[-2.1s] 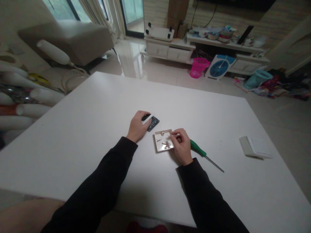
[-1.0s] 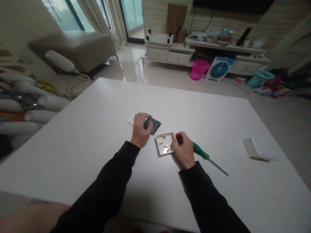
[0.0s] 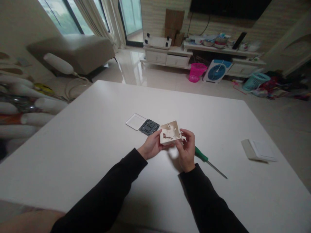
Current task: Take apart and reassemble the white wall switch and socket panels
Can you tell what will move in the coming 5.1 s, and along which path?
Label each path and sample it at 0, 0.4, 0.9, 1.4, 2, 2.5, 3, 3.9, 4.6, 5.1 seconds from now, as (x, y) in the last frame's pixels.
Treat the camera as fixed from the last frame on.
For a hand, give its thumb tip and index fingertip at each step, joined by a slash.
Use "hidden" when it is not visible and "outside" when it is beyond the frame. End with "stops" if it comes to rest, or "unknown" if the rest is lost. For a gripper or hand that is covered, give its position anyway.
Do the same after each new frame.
black and white socket module: (149, 127) (149, 127) (149, 127) (149, 127) (149, 127) (149, 127) (149, 127) (153, 127) (154, 122) (160, 129)
white plastic back box: (171, 133) (171, 133) (172, 131) (175, 128) (183, 127) (175, 129) (168, 136) (167, 136) (161, 137) (160, 139)
left hand: (163, 130)/(171, 129) (163, 130)/(172, 128) (163, 127)/(170, 126) (158, 124)/(160, 123) (158, 139)/(169, 133) (141, 143)/(152, 136) (133, 140)/(139, 133) (156, 133)/(157, 125) (151, 121)/(152, 117) (158, 125)/(159, 122)
right hand: (176, 141)/(181, 131) (172, 141)/(180, 130) (167, 144)/(177, 134) (175, 138)/(179, 137) (181, 135)/(184, 136) (175, 138)/(178, 138) (168, 141)/(171, 143) (169, 144)/(170, 142) (172, 141)/(170, 136) (161, 139)/(167, 122)

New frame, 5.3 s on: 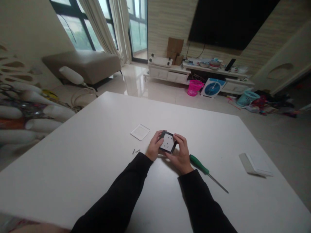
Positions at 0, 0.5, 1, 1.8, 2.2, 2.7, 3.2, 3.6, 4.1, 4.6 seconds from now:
black and white socket module: (168, 142) (181, 140) (184, 139) (188, 139) (188, 140) (191, 142) (188, 143) stops
white plastic back box: (164, 153) (166, 150) (167, 151) (169, 144) (169, 141) (169, 147) (169, 163) (169, 164) (168, 157) (167, 154)
left hand: (164, 139)/(166, 133) (164, 143)/(165, 137) (159, 144)/(163, 139) (161, 139)/(160, 137) (162, 139)/(159, 137) (164, 139)/(160, 139) (169, 153)/(168, 146) (165, 157)/(168, 148) (163, 152)/(167, 144) (159, 146)/(160, 147)
right hand: (167, 150)/(174, 136) (175, 146)/(188, 138) (176, 144)/(191, 139) (180, 144)/(194, 140) (181, 146)/(195, 140) (186, 148)/(197, 140) (184, 150)/(196, 140) stops

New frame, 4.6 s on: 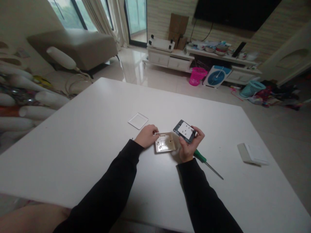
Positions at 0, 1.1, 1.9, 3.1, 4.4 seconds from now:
black and white socket module: (185, 131) (179, 132) (167, 136) (163, 137) (163, 137)
white plastic back box: (165, 142) (163, 136) (158, 141) (159, 143) (160, 144)
left hand: (157, 134)/(158, 136) (162, 126)/(161, 127) (163, 127)/(165, 128) (162, 125)/(161, 130) (161, 125)/(162, 131)
right hand: (180, 137)/(194, 129) (173, 140)/(187, 130) (164, 145)/(175, 132) (160, 147)/(166, 132) (159, 147)/(167, 129)

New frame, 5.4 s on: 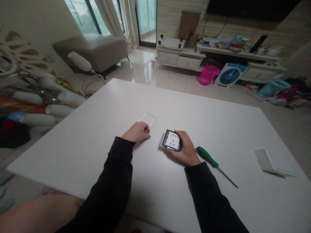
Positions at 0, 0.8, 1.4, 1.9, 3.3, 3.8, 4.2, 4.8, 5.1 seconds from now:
white plastic back box: (164, 144) (164, 146) (169, 151) stops
green-handled screwdriver: (215, 165) (215, 165) (213, 165) (216, 161) (179, 139) (167, 123) stops
small metal screw: hidden hidden (167, 126) (166, 125) (192, 138) (191, 139) stops
left hand: (148, 136)/(149, 135) (150, 136)/(150, 137) (168, 126)/(165, 126) (168, 125)/(166, 123) (177, 133)/(176, 130) (158, 115)/(159, 117) stops
right hand: (168, 149)/(173, 132) (168, 152)/(173, 132) (201, 156)/(203, 151) (210, 157)/(210, 152) (193, 138)/(192, 139) (191, 140)/(194, 141) stops

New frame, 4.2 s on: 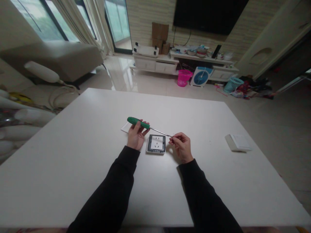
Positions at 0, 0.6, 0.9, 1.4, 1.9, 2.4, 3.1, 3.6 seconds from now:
green-handled screwdriver: (147, 126) (147, 126) (147, 126) (147, 126) (148, 126) (149, 126) (146, 122) (162, 111)
left hand: (139, 121)/(141, 121) (139, 121)/(140, 121) (139, 121)/(140, 121) (140, 121)/(140, 121) (141, 121)/(142, 120) (142, 122)/(142, 121) (142, 116)/(141, 113) (168, 114)/(165, 104)
right hand: (171, 138)/(174, 137) (171, 138)/(173, 138) (171, 138)/(173, 138) (170, 137)/(172, 138) (169, 137)/(171, 139) (167, 138)/(169, 138) (166, 145)/(170, 132) (159, 153)/(162, 133)

